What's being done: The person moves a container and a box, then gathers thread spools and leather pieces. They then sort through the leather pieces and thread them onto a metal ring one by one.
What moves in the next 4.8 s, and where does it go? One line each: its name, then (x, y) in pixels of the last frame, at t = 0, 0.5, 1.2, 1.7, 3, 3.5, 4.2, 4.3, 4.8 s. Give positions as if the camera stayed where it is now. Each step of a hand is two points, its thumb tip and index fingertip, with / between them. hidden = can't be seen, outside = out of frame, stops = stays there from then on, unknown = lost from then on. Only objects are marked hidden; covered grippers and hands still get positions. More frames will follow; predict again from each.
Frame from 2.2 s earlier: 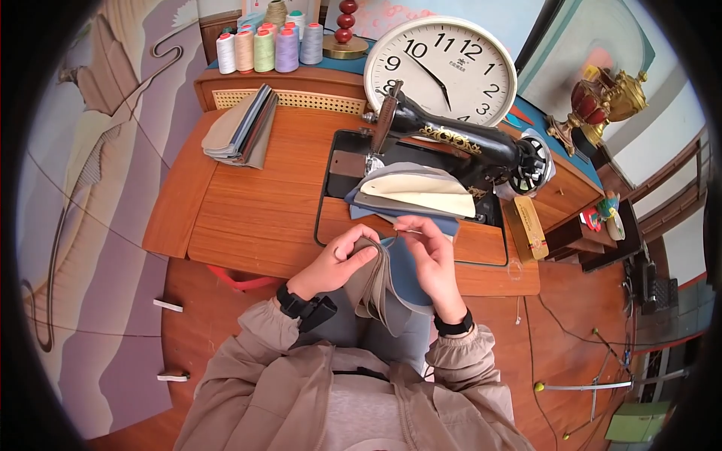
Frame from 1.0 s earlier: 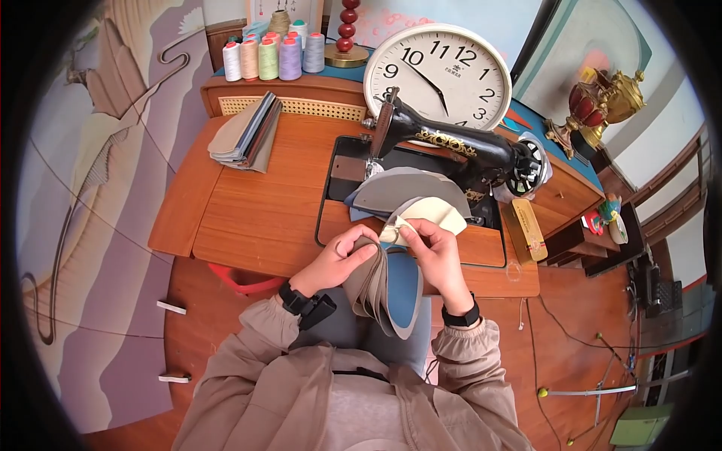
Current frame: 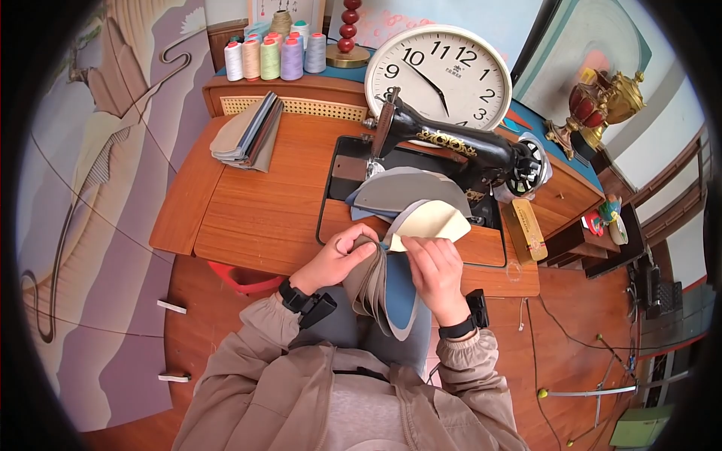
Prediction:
bunch of leather swatches on a metal ring: (380, 289) (382, 289) (375, 288) (369, 281) (372, 292) (374, 297) (365, 294) (364, 294) (371, 295)
cream leather piece: (430, 223) (434, 222) (421, 230) (420, 254) (394, 313) (394, 315) (389, 330) (388, 330) (381, 332)
dark gray leather piece: (413, 188) (413, 188) (413, 188) (413, 188) (414, 193) (412, 210) (415, 244) (422, 270) (393, 294)
dark blue leather piece: (372, 211) (372, 211) (372, 211) (372, 211) (372, 211) (372, 211) (372, 211) (372, 211) (398, 208)
left hand: (374, 247)/(378, 244) (374, 248)/(378, 245) (369, 244)/(375, 240) (362, 236)/(367, 236) (364, 230)/(365, 234) (367, 233)/(369, 243) (357, 226)/(363, 236) (357, 226)/(364, 236) (361, 228)/(362, 246)
right hand: (411, 254)/(407, 237) (409, 252)/(405, 238) (389, 270)/(388, 256) (386, 273)/(384, 256) (398, 206)/(400, 203) (398, 238)/(394, 229) (375, 267)/(375, 254) (372, 267)/(374, 254) (389, 222)/(388, 216)

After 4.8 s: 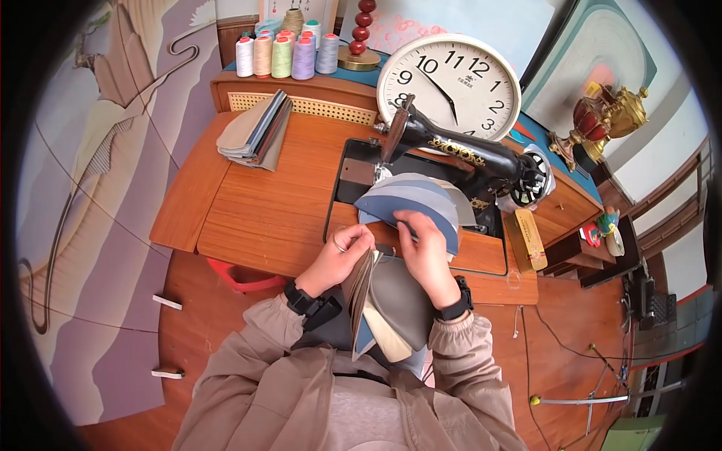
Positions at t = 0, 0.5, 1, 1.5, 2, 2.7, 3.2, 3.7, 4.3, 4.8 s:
dark blue leather piece: (408, 214) (419, 224) (416, 254) (405, 264) (399, 264) (397, 264) (398, 262) (412, 284) stops
right hand: (398, 228)/(397, 221) (412, 224)/(412, 217) (408, 252)/(404, 241) (412, 257)/(398, 241) (413, 273)/(400, 250) (406, 266)/(396, 250) (408, 266)/(399, 250) (397, 258)/(397, 250) (394, 244)/(388, 245) (396, 246)/(390, 246)

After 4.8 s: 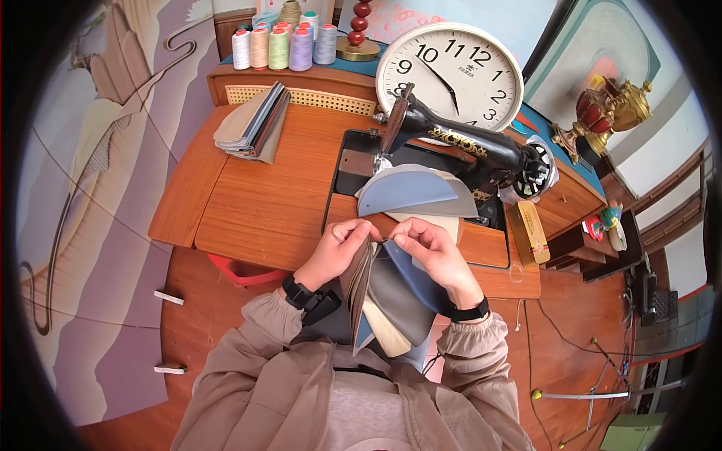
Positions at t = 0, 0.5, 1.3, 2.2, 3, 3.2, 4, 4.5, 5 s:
bunch of leather swatches on a metal ring: (378, 295) (382, 295) (377, 295) (378, 298) (378, 297) (377, 297) (369, 301) (362, 300) (361, 298)
dark gray leather piece: (398, 299) (397, 304) (398, 304) (398, 307) (399, 305) (398, 305) (384, 307) hidden hidden
dark blue leather piece: (416, 277) (417, 276) (407, 270) (399, 272) (404, 270) (404, 270) (397, 266) (387, 274) (419, 282)
left hand: (368, 223)/(378, 239) (368, 222)/(375, 242) (361, 218)/(376, 238) (364, 222)/(370, 251) (367, 227)/(364, 256) (368, 228)/(366, 257) (364, 224)/(367, 252) (352, 216)/(357, 245) (352, 209)/(365, 245)
right hand: (395, 239)/(389, 238) (405, 250)/(399, 243) (404, 274)/(389, 258) (395, 249)/(388, 248) (393, 235)/(385, 240) (388, 237)/(382, 243) (379, 260)/(389, 255) (372, 272)/(382, 260) (369, 270)/(366, 260)

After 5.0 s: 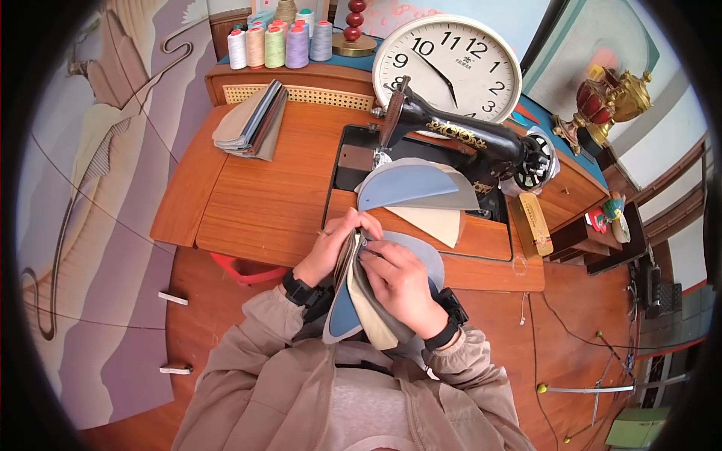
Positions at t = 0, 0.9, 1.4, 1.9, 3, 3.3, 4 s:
bunch of leather swatches on a metal ring: (361, 293) (372, 288) stops
dark blue leather piece: (420, 276) (391, 276) (387, 278) (381, 273) hidden hidden (389, 296)
light blue leather piece: (406, 185) (400, 204) (411, 232) (402, 250) (398, 276) (395, 278) (393, 285)
gray leather piece: (453, 198) (453, 198) (453, 198) (453, 198) (427, 190) (420, 199) (397, 250)
right hand: (369, 265)/(366, 254) (396, 216)/(394, 210) (393, 241)/(388, 226) (390, 257)/(384, 242) (405, 208)/(403, 196) (404, 216)/(405, 211) (398, 264)/(378, 245)

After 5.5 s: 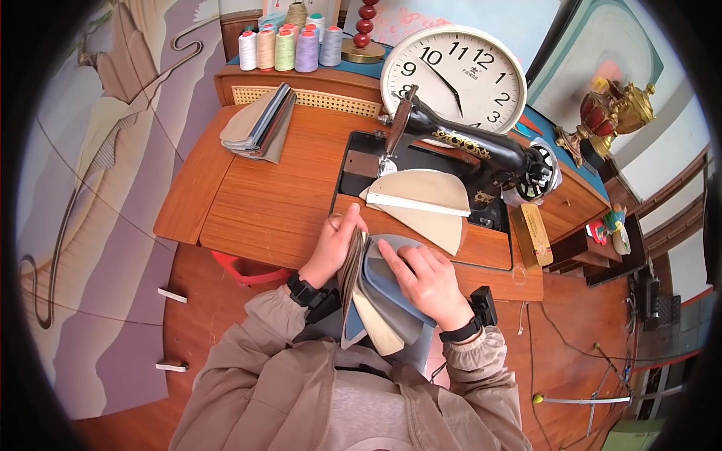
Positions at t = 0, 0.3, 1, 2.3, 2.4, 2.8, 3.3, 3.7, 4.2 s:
light blue leather piece: (393, 288) (395, 287) (378, 277) (403, 302) (405, 304) (407, 304) (404, 303) (398, 300) (407, 316)
gray leather piece: (404, 253) (402, 254) (414, 255) (394, 268) (393, 270) (391, 276) (387, 272) hidden hidden
beige leather piece: (422, 188) (422, 188) (422, 188) (411, 195) (405, 208) (407, 251) (397, 259) stops
left hand: (354, 205)/(363, 237) (350, 205)/(365, 237) (334, 197)/(355, 235) (345, 203)/(362, 237) (347, 203)/(362, 235) (351, 201)/(361, 234) (349, 201)/(361, 233) (338, 196)/(358, 231) (342, 200)/(353, 240)
right hand: (402, 272)/(384, 246) (407, 264)/(393, 244) (393, 270)/(383, 249) (388, 227)/(389, 219) (385, 230)/(383, 220) (394, 246)/(385, 232) (401, 268)/(381, 240) (400, 265)/(388, 246) (385, 280)/(379, 268)

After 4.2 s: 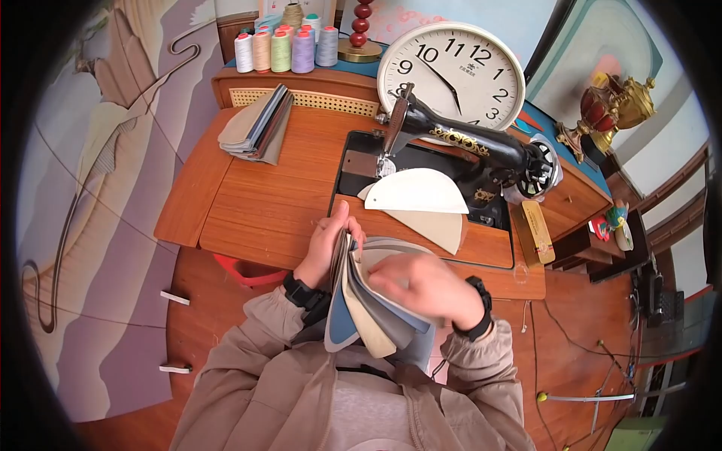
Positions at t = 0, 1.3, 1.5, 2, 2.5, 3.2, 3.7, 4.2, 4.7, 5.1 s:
beige leather piece: (389, 262) hidden hidden hidden hidden (398, 302) (398, 304) hidden hidden hidden
white leather piece: (416, 192) (402, 256) (386, 261) (379, 261) (405, 263) (397, 270) (396, 272) (379, 282) (379, 279) (380, 276)
beige leather piece: (430, 225) (430, 225) (430, 225) (430, 225) (430, 225) (416, 194) (419, 204) (392, 265) (381, 274) (398, 261)
right hand: (383, 281)/(377, 269) (378, 262)/(372, 247) (383, 272)/(368, 253) (390, 280)/(371, 261) (384, 283)/(376, 267) (396, 216)/(395, 207) (396, 215)/(393, 206) (387, 274)/(370, 253) (385, 287)/(366, 263) (397, 273)/(386, 248)

